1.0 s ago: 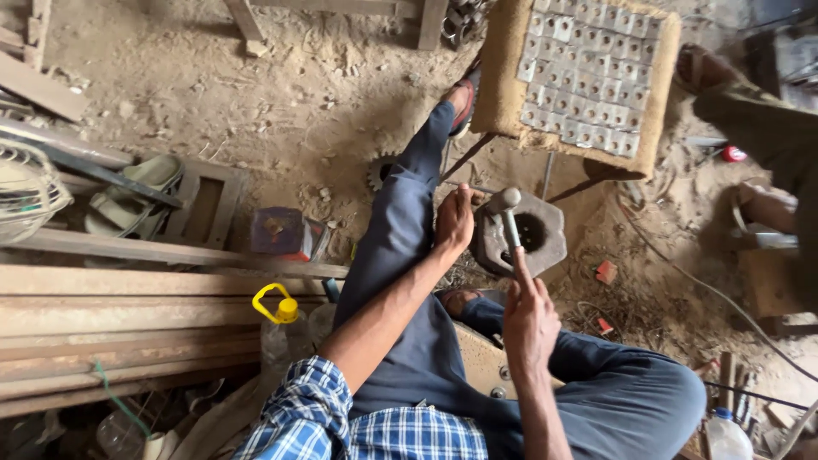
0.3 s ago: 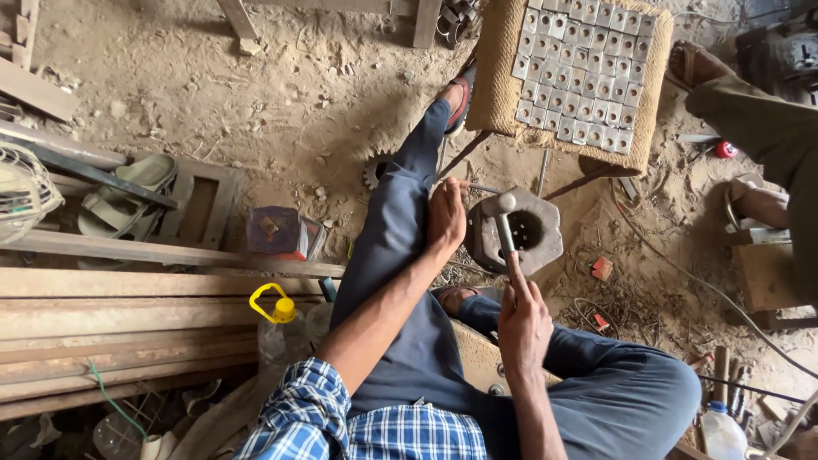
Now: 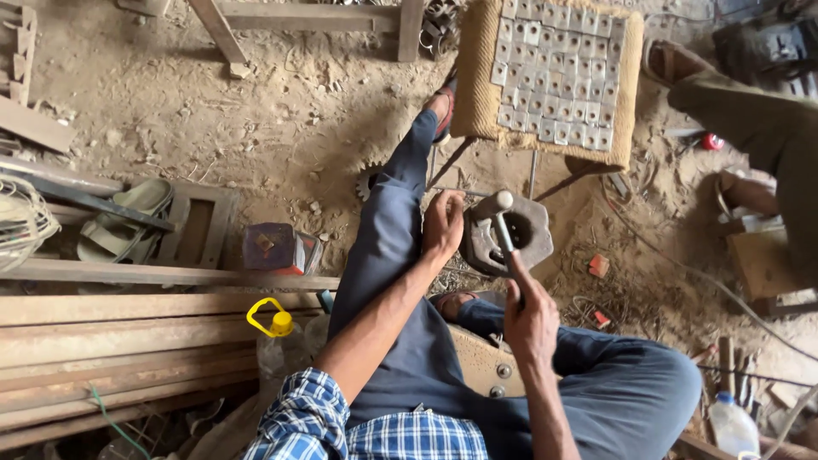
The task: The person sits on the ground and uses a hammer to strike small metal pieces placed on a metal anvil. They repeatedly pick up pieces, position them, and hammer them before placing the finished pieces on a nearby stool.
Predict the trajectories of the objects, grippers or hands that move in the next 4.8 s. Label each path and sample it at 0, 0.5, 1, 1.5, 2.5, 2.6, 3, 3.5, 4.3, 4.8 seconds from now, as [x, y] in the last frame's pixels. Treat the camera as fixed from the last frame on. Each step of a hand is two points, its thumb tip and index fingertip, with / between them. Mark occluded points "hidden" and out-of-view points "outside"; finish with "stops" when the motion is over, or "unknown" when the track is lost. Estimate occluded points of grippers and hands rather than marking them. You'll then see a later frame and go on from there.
ball-peen hammer: [502, 233] [526, 258] [526, 260] [525, 259] [506, 236] [517, 240] [518, 257] [517, 256] [533, 252] [520, 239]
left hand: [461, 193]/[463, 194] [478, 214]/[476, 204] [467, 224]/[475, 216] [452, 215]/[466, 195] [455, 215]/[463, 195] [458, 213]/[464, 196] [476, 220]/[467, 210] [475, 221]/[470, 217] [482, 222]/[476, 220] [483, 219]/[476, 222]
right hand: [510, 279]/[516, 250] [529, 306]/[541, 274] [525, 307]/[540, 275] [527, 309]/[538, 275] [515, 283]/[521, 249] [524, 289]/[532, 257] [523, 307]/[533, 273] [521, 309]/[532, 276] [533, 288]/[520, 315] [526, 274]/[520, 301]

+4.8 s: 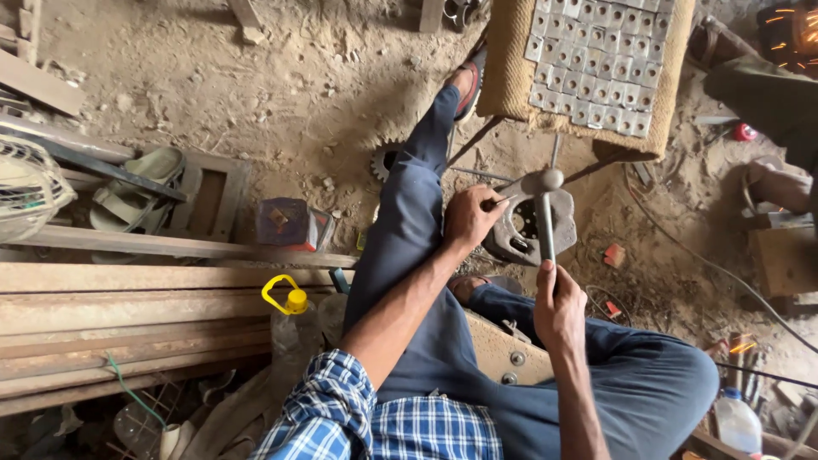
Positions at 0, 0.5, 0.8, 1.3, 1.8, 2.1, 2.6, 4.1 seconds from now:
ball-peen hammer: [546, 225] [546, 225] [539, 229] [542, 232] [540, 233] [584, 222] [558, 225] [548, 224]
right hand: [550, 262]/[541, 289] [551, 261]/[542, 289] [540, 266]/[528, 286] [544, 267]/[531, 283] [542, 266]/[532, 283] [577, 265]/[559, 289] [559, 265]/[547, 287] [557, 263]/[540, 290]

